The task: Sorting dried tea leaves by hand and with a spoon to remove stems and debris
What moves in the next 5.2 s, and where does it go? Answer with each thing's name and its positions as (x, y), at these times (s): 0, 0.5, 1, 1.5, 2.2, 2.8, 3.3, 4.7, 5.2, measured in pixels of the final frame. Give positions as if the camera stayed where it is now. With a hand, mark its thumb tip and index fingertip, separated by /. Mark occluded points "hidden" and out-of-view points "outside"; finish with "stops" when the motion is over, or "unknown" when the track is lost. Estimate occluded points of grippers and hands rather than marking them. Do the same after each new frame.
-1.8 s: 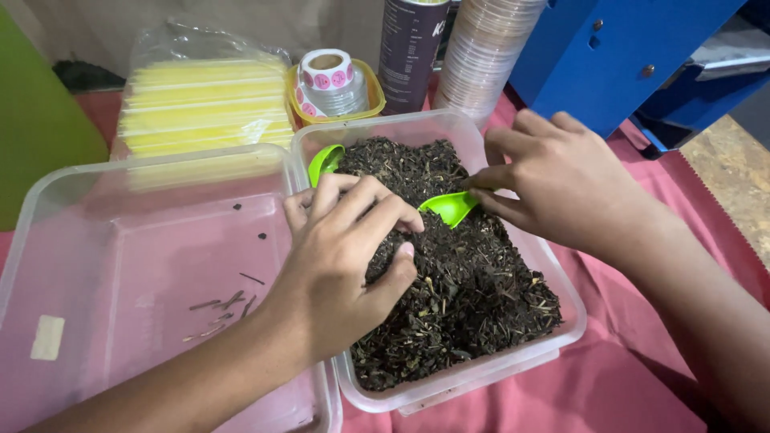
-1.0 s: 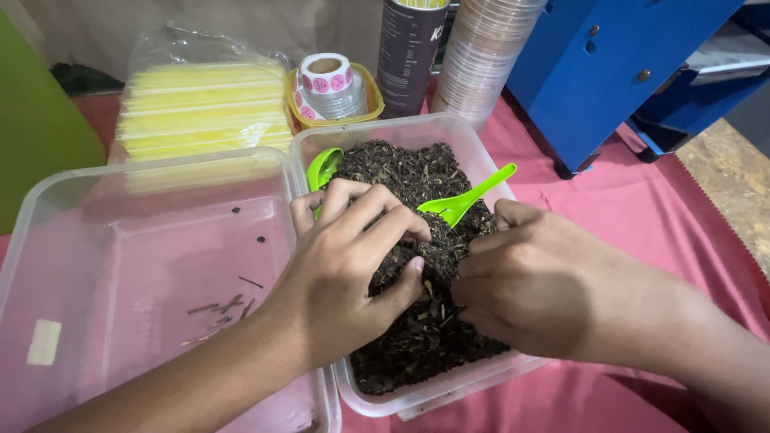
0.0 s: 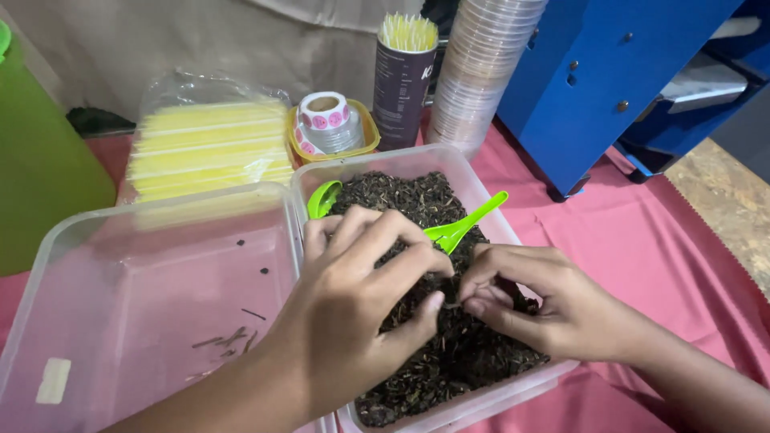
left hand: (440, 296)/(440, 277) (448, 313)/(444, 297) (441, 295)/(432, 290) (444, 301)/(434, 301) (442, 304)/(435, 298) (448, 317)/(433, 311) (445, 315)/(432, 309) (444, 307)/(429, 305) (442, 309)/(433, 306)

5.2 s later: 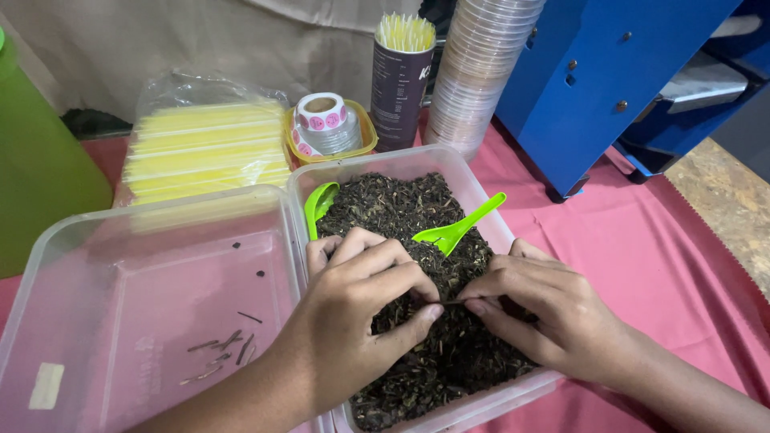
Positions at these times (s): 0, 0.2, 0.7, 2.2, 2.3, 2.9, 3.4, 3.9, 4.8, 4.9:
thin brown tea stem: (452, 302) (452, 303) (444, 288) (438, 271) (438, 271) (436, 282) (434, 283) (434, 286) (437, 278) (437, 278)
left hand: (440, 311)/(430, 308) (440, 309)/(430, 308) (434, 292)/(431, 302) (430, 285)/(424, 289) (429, 286)/(424, 290) (434, 294)/(422, 288) (433, 292)/(425, 288) (434, 301)/(419, 298) (434, 292)/(422, 290) (433, 291)/(421, 290)
right hand: (471, 308)/(464, 302) (471, 311)/(455, 300) (472, 307)/(452, 283) (477, 306)/(457, 264) (478, 304)/(458, 260) (476, 310)/(451, 272) (473, 317)/(454, 257) stops

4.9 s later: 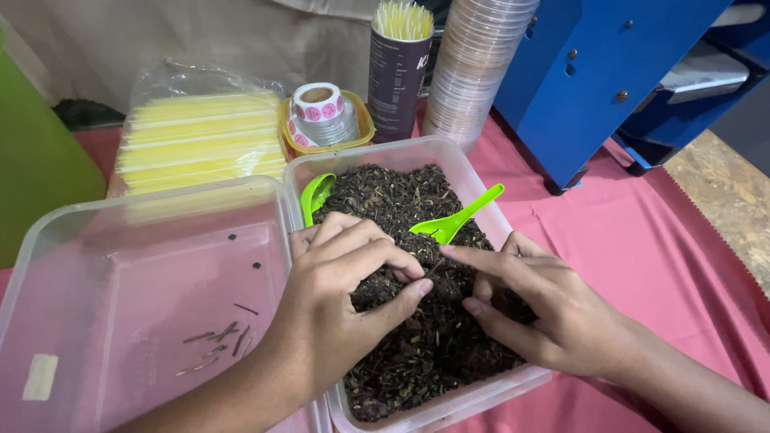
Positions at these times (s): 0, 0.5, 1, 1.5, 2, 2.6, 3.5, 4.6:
thin brown tea stem: (434, 271) (435, 272) (438, 274) (438, 279) (451, 298) (451, 291) (451, 299) (451, 293)
left hand: (430, 283)/(419, 282) (430, 284)/(419, 281) (428, 282)/(419, 278) (429, 284)/(419, 279) (443, 306)/(428, 300) (434, 303)/(430, 295) (445, 317)/(429, 302) (441, 299)/(439, 294)
right hand: (470, 309)/(449, 250) (471, 307)/(450, 255) (475, 305)/(455, 266) (474, 305)/(455, 271) (471, 308)/(468, 295) (472, 297)/(468, 284) (473, 313)/(464, 290) (477, 301)/(464, 293)

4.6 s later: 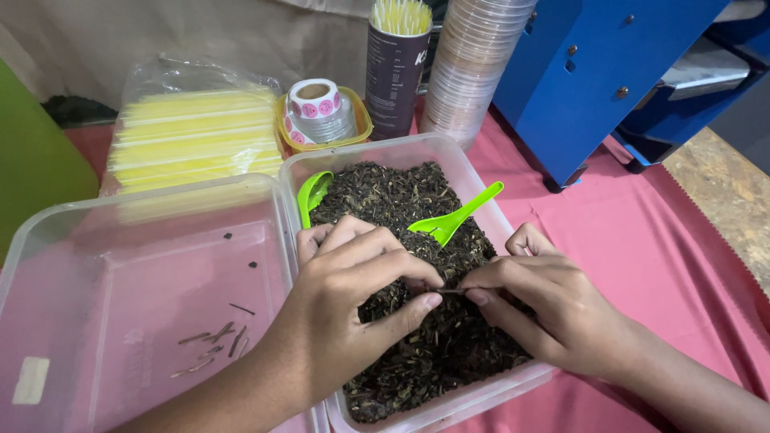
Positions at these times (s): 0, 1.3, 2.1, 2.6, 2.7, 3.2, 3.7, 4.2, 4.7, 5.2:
thin brown tea stem: (450, 291) (472, 287) (465, 280) (458, 284) (457, 282) (457, 283) (472, 289) (472, 291) (474, 291) (457, 286)
left hand: (441, 298)/(439, 292) (434, 317)/(481, 280) (429, 307)/(459, 269) (428, 308)/(446, 288) (428, 310)/(448, 279) (434, 320)/(444, 286) (442, 344)/(477, 283) (440, 344)/(475, 291) (443, 337)/(484, 282) (427, 309)/(443, 286)
right hand: (477, 299)/(463, 291) (472, 290)/(468, 281) (464, 301)/(478, 295) (473, 290)/(471, 275) (473, 291)/(467, 278) (471, 293)/(465, 277) (469, 297)/(482, 295) (471, 296)/(473, 295) (467, 298)/(498, 304) (466, 298)/(472, 291)

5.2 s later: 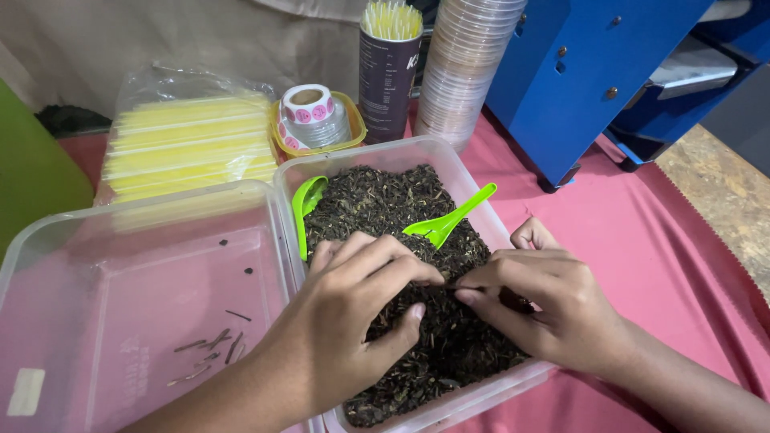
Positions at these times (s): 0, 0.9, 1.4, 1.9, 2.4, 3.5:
thin brown tea stem: (449, 287) (436, 305) (439, 301) (441, 306) (440, 310) (443, 315)
left hand: (420, 311)/(435, 287) (422, 312)/(414, 306) (421, 309)/(419, 301) (432, 313)/(423, 314) (435, 327)/(426, 306) (437, 323)/(428, 315)
right hand: (458, 299)/(464, 292) (454, 329)/(448, 301) (457, 312)/(451, 296) (454, 316)/(447, 301) (456, 316)/(450, 302) (454, 324)/(452, 307)

